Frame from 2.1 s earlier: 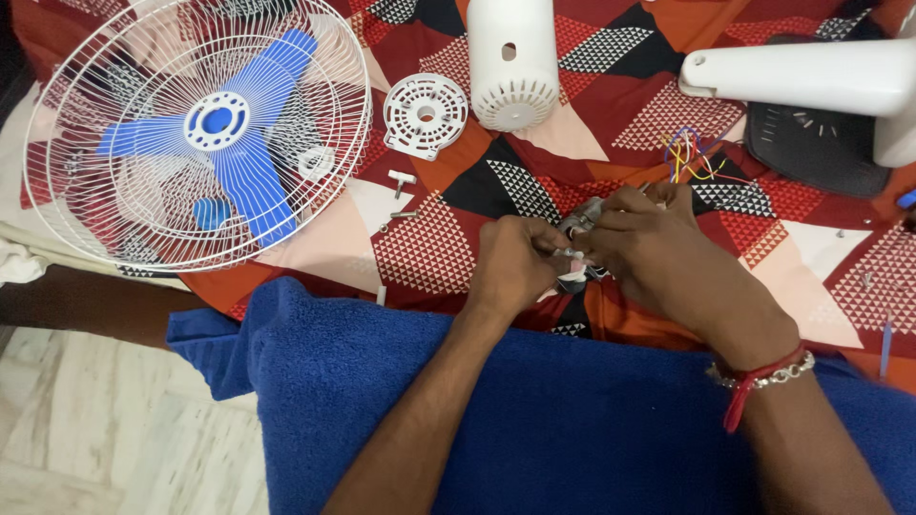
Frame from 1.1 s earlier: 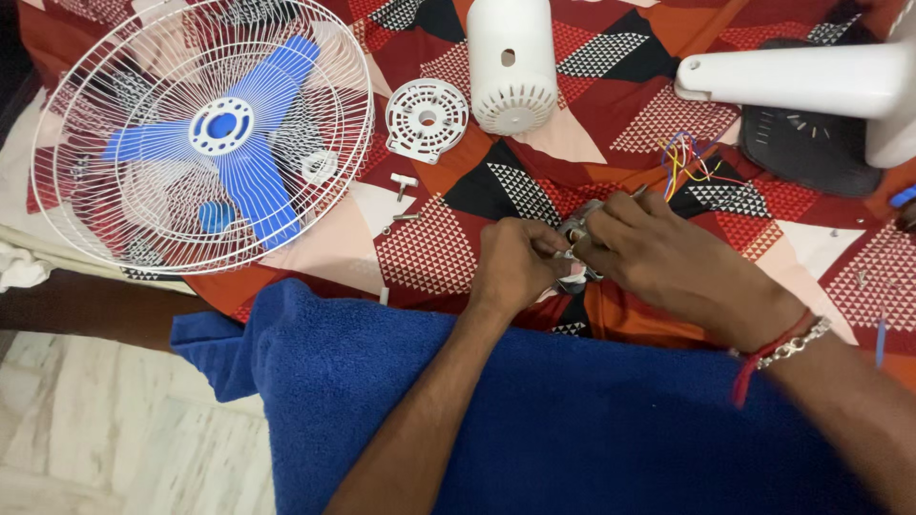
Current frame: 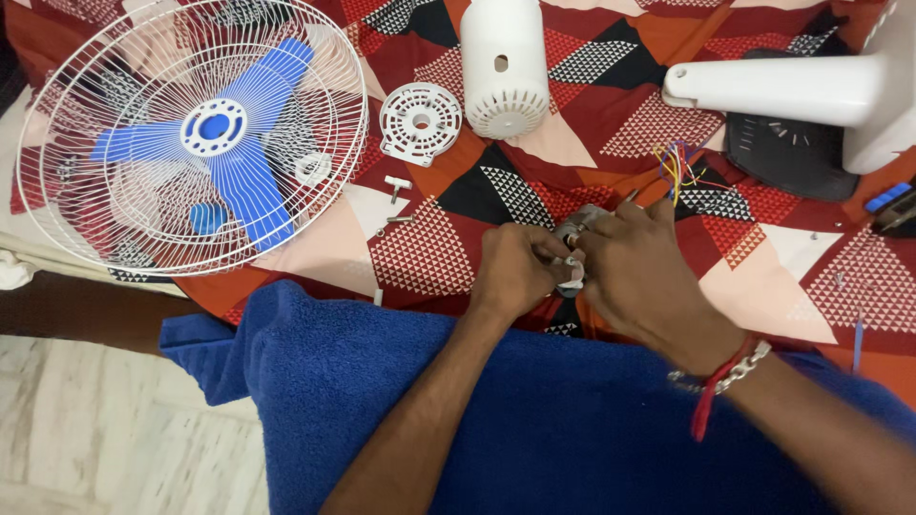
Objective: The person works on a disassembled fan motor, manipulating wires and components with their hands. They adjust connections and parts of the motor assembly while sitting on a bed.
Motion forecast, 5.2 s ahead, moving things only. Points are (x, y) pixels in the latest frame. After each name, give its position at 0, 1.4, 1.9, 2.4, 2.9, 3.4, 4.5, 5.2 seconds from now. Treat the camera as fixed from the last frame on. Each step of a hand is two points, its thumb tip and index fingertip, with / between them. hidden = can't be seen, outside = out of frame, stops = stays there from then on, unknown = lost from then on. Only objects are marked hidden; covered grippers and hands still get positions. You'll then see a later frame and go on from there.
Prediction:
grey fan motor with white bracket and wires: (577, 239) (612, 250) stops
left hand: (581, 270)/(571, 255) (608, 307)/(601, 272) (600, 307)/(599, 274) (604, 311)/(600, 276) (604, 309)/(600, 277) (606, 309)/(602, 278) (592, 323)/(603, 275) (591, 322)/(604, 273)
right hand: (591, 274)/(579, 249) (647, 312)/(626, 282) (640, 305)/(633, 285) (630, 296)/(634, 295) (633, 307)/(650, 304) (632, 308)/(639, 304) (637, 305)/(627, 292) (646, 312)/(635, 295)

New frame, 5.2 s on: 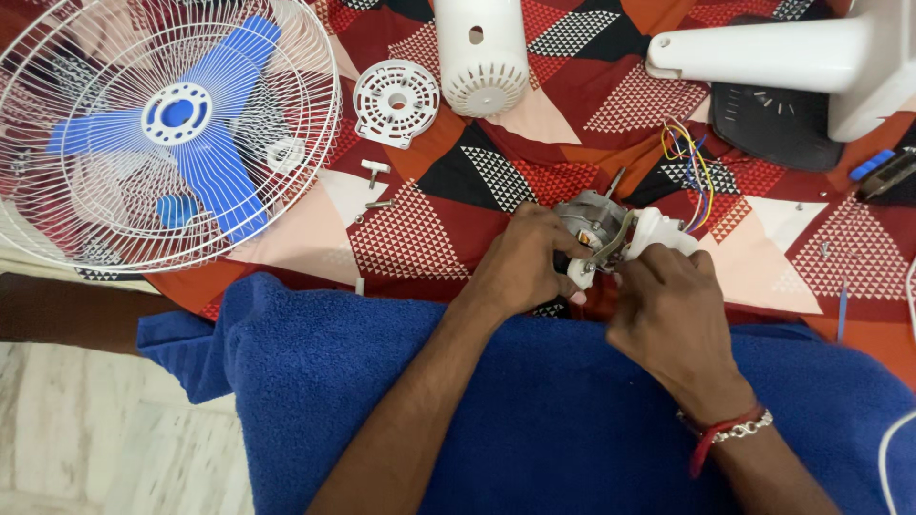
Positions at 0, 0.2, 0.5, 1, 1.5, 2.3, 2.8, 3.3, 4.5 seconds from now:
right hand: (632, 293)/(620, 276) (616, 284)/(619, 281) (613, 271)/(620, 279) (615, 280)/(616, 267) (623, 291)/(618, 265) (622, 283)/(612, 267) (631, 297)/(609, 269) (624, 278)/(616, 265) (621, 275)/(610, 256)

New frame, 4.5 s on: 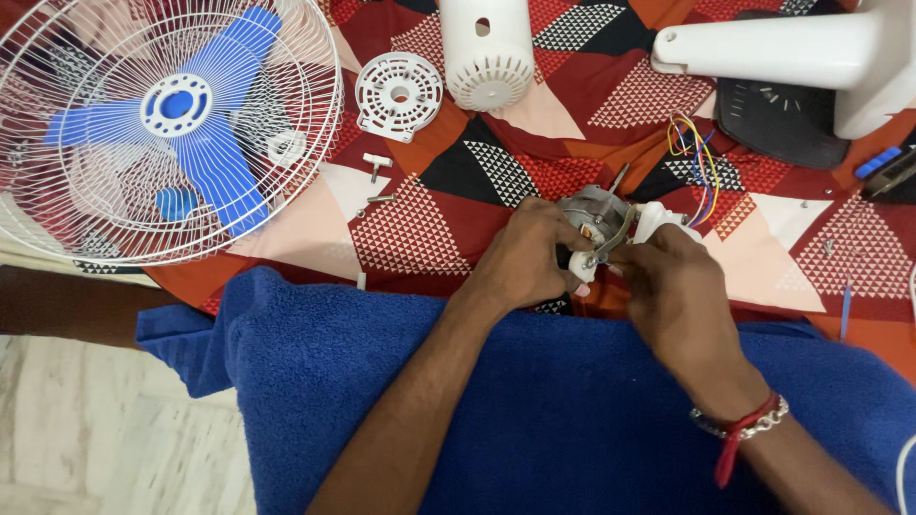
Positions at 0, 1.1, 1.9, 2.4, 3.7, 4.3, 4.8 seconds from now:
blue plastic pry tool: hidden hidden hidden (651, 288) (745, 232) (737, 247) (737, 247)
left hand: (582, 299)/(589, 250) (595, 283)/(597, 253) (589, 280)/(592, 248) (601, 283)/(608, 236) (596, 236)/(597, 224) (564, 224)/(566, 214) (560, 236)/(553, 229)
right hand: (626, 272)/(614, 253) (624, 285)/(614, 258) (608, 280)/(606, 251) (620, 262)/(627, 255) (756, 232)/(750, 221) (704, 253)/(710, 260) (606, 297)/(615, 269)

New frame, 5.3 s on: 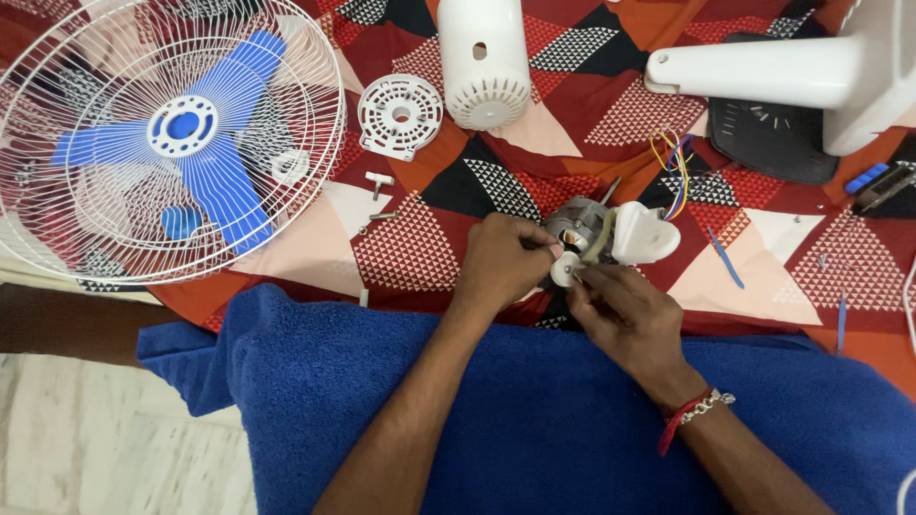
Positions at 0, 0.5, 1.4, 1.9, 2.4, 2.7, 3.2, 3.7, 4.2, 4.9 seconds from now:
left hand: (559, 249)/(553, 242) (561, 252)/(556, 244) (562, 269)/(578, 254) (569, 269)/(569, 248) (565, 267)/(562, 246) (557, 266)/(560, 242) (560, 265)/(555, 245) (579, 271)/(571, 254) stops
right hand: (572, 288)/(580, 267) (585, 275)/(582, 256) (571, 270)/(572, 255) (589, 268)/(590, 253) (581, 273)/(580, 252) (580, 272)/(580, 247) (593, 269)/(597, 253) (598, 269)/(598, 263) (591, 274)/(596, 264) (589, 277)/(594, 267)

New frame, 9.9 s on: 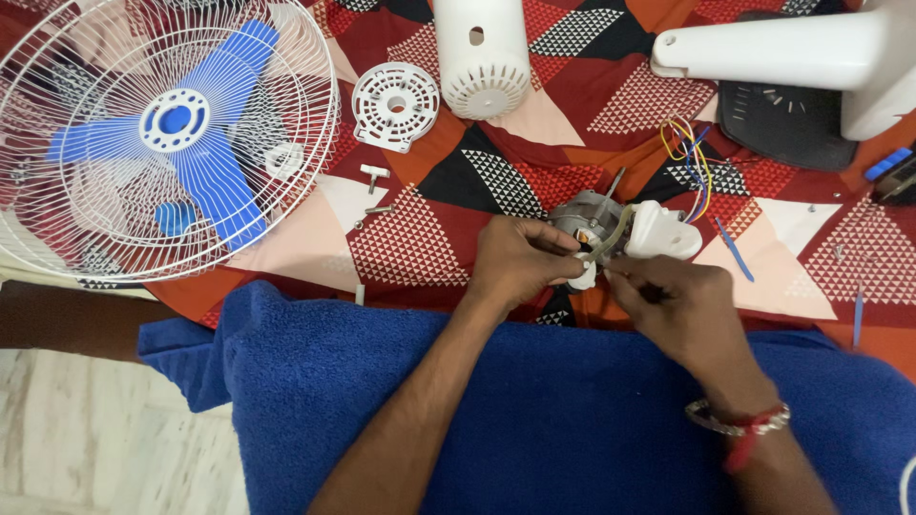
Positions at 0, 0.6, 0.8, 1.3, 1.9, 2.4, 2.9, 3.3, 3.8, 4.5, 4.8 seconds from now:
right hand: (612, 283)/(614, 264) (594, 294)/(601, 278) (597, 290)/(600, 278) (605, 282)/(611, 261) (592, 281)/(596, 255) stops

